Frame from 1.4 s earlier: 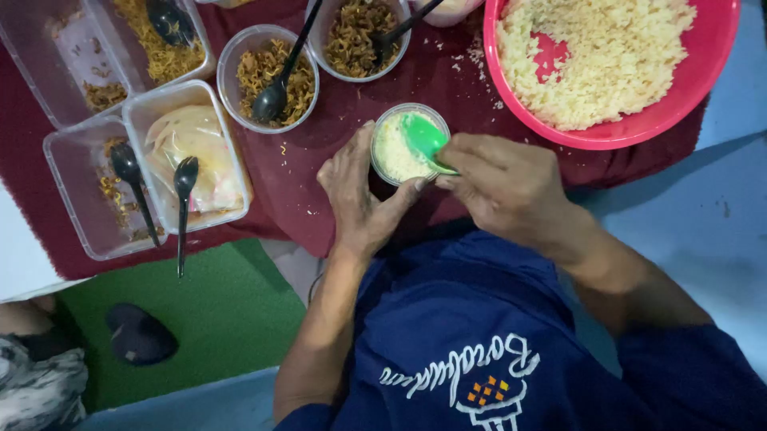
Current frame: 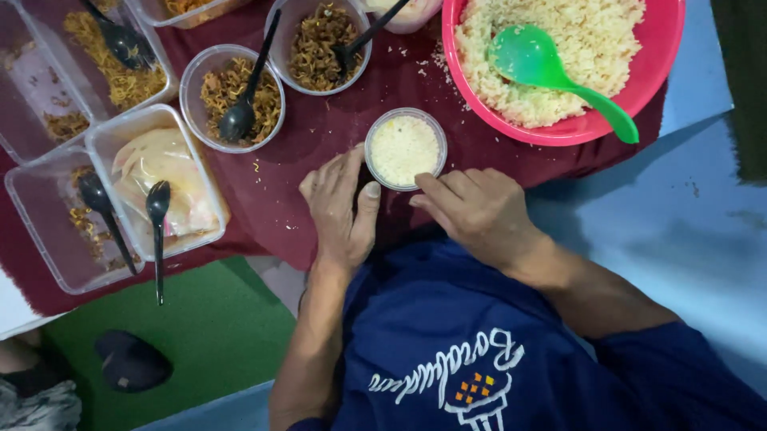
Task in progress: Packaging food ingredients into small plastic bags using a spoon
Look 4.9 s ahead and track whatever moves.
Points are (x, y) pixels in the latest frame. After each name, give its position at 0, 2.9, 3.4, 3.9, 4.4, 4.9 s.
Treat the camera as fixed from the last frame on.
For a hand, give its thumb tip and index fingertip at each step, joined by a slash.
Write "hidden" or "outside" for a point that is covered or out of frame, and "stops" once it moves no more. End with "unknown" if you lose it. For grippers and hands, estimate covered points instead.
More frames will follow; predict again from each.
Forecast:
small clear cup of rice: (405, 150) (442, 139) stops
small clear plastic zip bag: hidden hidden hidden (404, 85) (366, 190) (354, 208)
left hand: (374, 185)/(361, 146) (386, 187)/(377, 156) (388, 188)/(379, 157) (354, 188)/(347, 157) (351, 191)/(350, 182) (331, 186)/(339, 181)

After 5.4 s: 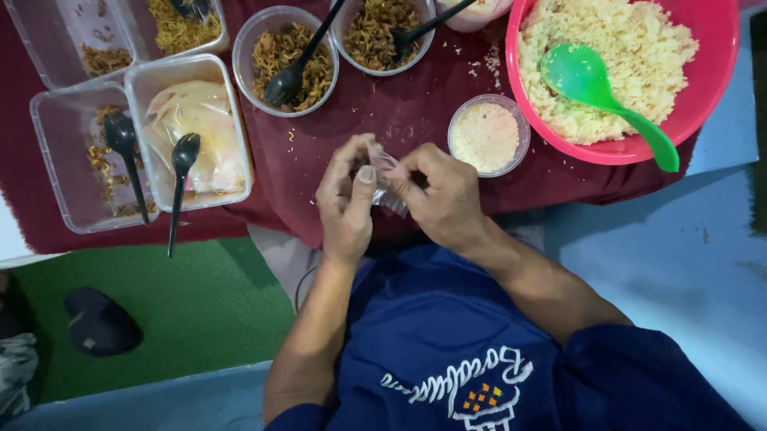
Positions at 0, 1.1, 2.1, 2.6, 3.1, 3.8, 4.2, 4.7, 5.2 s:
small clear plastic zip bag: (387, 180) (394, 172) (388, 154) (377, 137) (376, 143) (378, 161) (378, 187) (382, 179) (381, 145)
left hand: (367, 167)/(371, 141) (384, 174)/(385, 169) (369, 163)/(374, 162) (382, 164)/(378, 161) (375, 168)/(374, 163) (400, 191)/(375, 173) (335, 165)/(345, 174) (417, 184)/(374, 133) (396, 153)/(380, 123)
right hand: (386, 172)/(398, 175) (405, 165)/(412, 182) (396, 172)/(401, 151) (391, 168)/(389, 164) (382, 173)/(388, 163) (413, 164)/(406, 154) (404, 182)/(401, 177) (390, 170)/(407, 179) (387, 135)/(393, 129)

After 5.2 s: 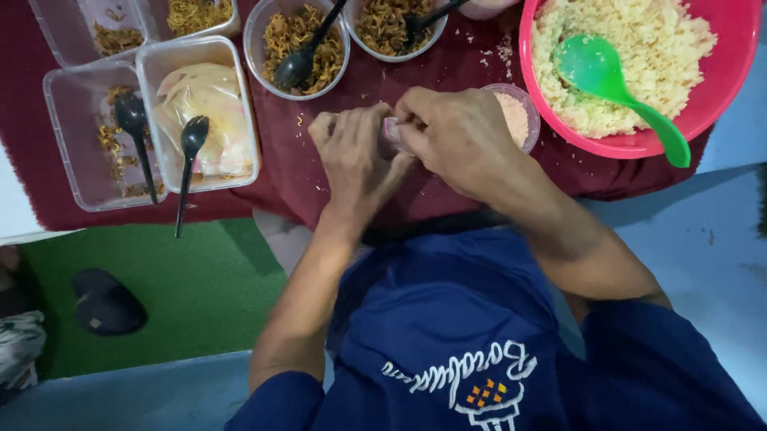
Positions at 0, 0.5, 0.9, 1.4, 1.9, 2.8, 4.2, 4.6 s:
small clear plastic zip bag: (391, 134) (393, 130) (383, 136) (383, 139) (376, 140) (371, 141) (370, 151) (368, 151)
left hand: (406, 142)/(391, 111) (414, 139)/(384, 108) (402, 143)/(388, 112) (402, 139)/(389, 126) (392, 142)/(388, 131) (392, 140)/(389, 130) (413, 150)/(386, 152) (412, 149)/(387, 153)
right hand: (398, 123)/(404, 117) (401, 112)/(400, 112) (394, 133)/(404, 125) (400, 139)/(387, 136) (381, 162)/(386, 152) (388, 152)/(384, 143) (449, 52)/(460, 22) outside

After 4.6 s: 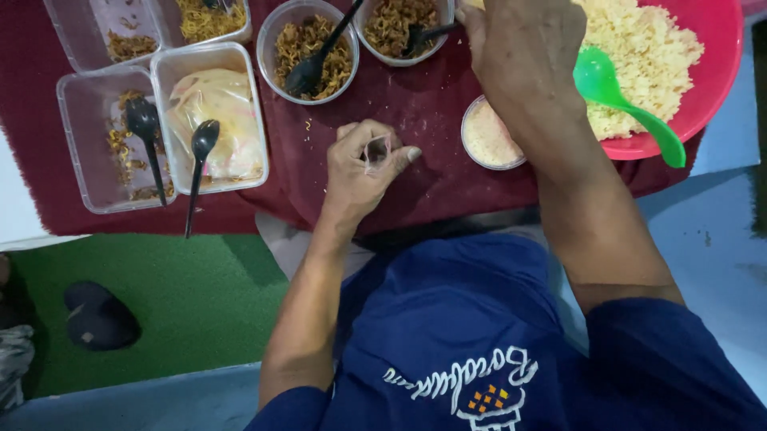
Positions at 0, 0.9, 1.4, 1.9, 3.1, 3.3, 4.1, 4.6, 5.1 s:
small clear plastic zip bag: (376, 152) (375, 151) (374, 151) (368, 146) (363, 143) (362, 143) (371, 142) (391, 142) (390, 144)
black plastic spoon: (439, 31) (457, 31) (463, 14) (484, 12) (471, 98) (452, 112) (425, 125) (426, 148) (419, 147)
left hand: (419, 150)/(394, 154) (418, 148)/(394, 153) (415, 145)/(391, 154) (409, 137)/(388, 146) (387, 133)/(373, 138) (386, 132)/(373, 135) (387, 130)/(376, 128) (422, 145)/(405, 130) (408, 145)/(402, 137)
right hand: (471, 8)/outside (429, 22)/(426, 19) outside/(473, 4) outside/(505, 16) (518, 73)/(502, 82) (492, 89)/(480, 95) (446, 112)/(440, 110) (426, 158)/(424, 141) (414, 155)/(415, 144)

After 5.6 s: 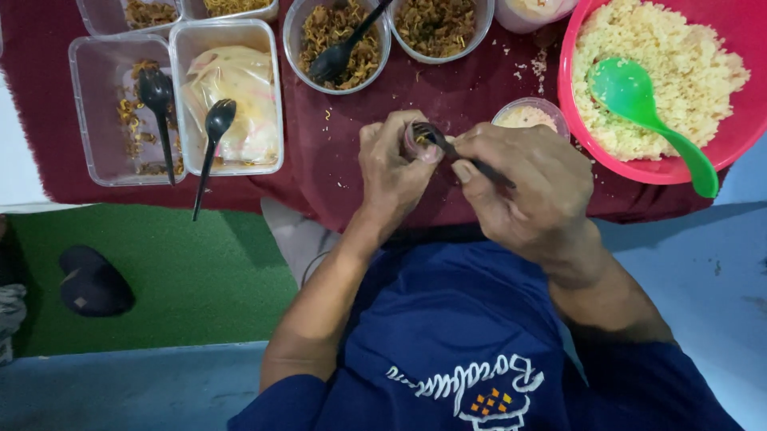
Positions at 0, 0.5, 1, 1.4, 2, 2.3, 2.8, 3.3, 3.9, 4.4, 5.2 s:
black plastic spoon: (455, 153) (550, 75) (475, 6) (483, 8) (478, 6) (480, 10) (484, 11) outside (507, 11) (516, 84) (483, 127)
left hand: (433, 147)/(427, 132) (448, 142)/(427, 137) (445, 140)/(423, 143) (447, 142)/(427, 143) (449, 143)/(429, 143) (449, 143)/(428, 146) (450, 144)/(428, 148) (448, 144)/(428, 145) (448, 144)/(428, 148) (440, 143)/(424, 140) (453, 151)/(428, 138)
right hand: (459, 161)/(461, 147) (579, 66)/(558, 62) (469, 13)/outside (482, 4)/(478, 0) outside/(478, 5) outside outside outside outside (543, 54)/(532, 64) (486, 116)/(481, 119)

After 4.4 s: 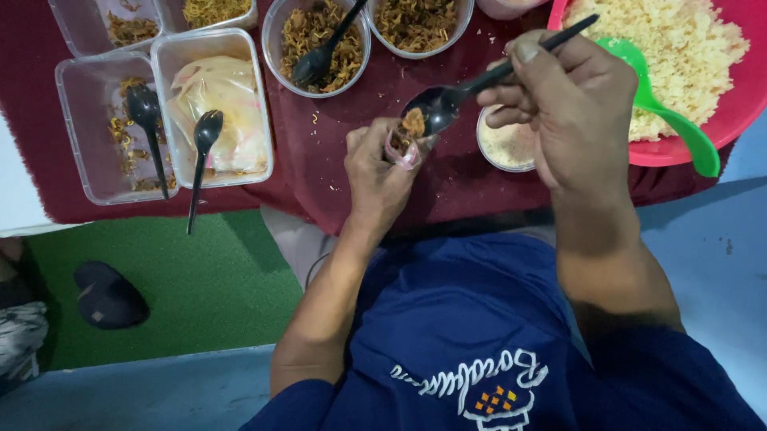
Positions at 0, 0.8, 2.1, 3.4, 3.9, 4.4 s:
black plastic spoon: (494, 75) (462, 122) (449, 163) outside stops
right hand: (519, 42)/(509, 54) (464, 110)/(460, 113) (451, 166)/(448, 150) outside outside/(478, 5) outside/(486, 2)

